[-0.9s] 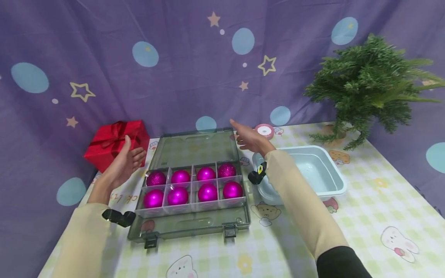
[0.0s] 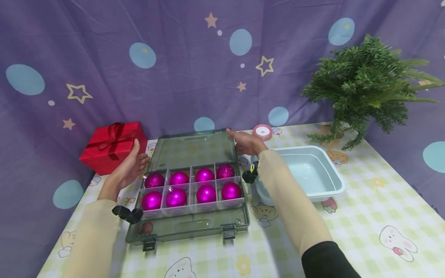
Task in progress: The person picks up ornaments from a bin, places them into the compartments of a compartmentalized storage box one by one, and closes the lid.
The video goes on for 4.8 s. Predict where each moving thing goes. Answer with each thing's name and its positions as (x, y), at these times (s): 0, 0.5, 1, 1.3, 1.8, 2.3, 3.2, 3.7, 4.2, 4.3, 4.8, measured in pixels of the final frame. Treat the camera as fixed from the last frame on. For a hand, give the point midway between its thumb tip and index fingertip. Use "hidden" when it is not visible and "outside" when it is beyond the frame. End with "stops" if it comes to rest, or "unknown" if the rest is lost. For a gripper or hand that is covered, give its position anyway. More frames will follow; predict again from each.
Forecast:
translucent gray storage box lid: (194, 149) (194, 148) (192, 141) (190, 137) (186, 135) (183, 142) (181, 166) (182, 178) (185, 190) (185, 191) (189, 199)
left hand: (138, 148) (136, 148) (131, 143) (127, 142) (117, 144) (112, 152) (108, 175) (108, 190) (111, 205) (113, 207) (124, 214)
right hand: (223, 135) (223, 134) (225, 127) (225, 123) (229, 126) (231, 135) (239, 159) (237, 170) (237, 185) (236, 188) (236, 198)

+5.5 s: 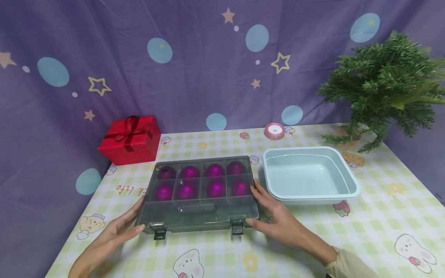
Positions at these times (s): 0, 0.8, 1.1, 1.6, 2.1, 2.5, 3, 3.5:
left hand: (140, 208) (141, 210) (140, 209) (143, 214) (146, 218) (147, 218) (145, 213) (145, 210)
right hand: (244, 202) (244, 205) (241, 211) (240, 214) (239, 213) (240, 214) (239, 207) (239, 207)

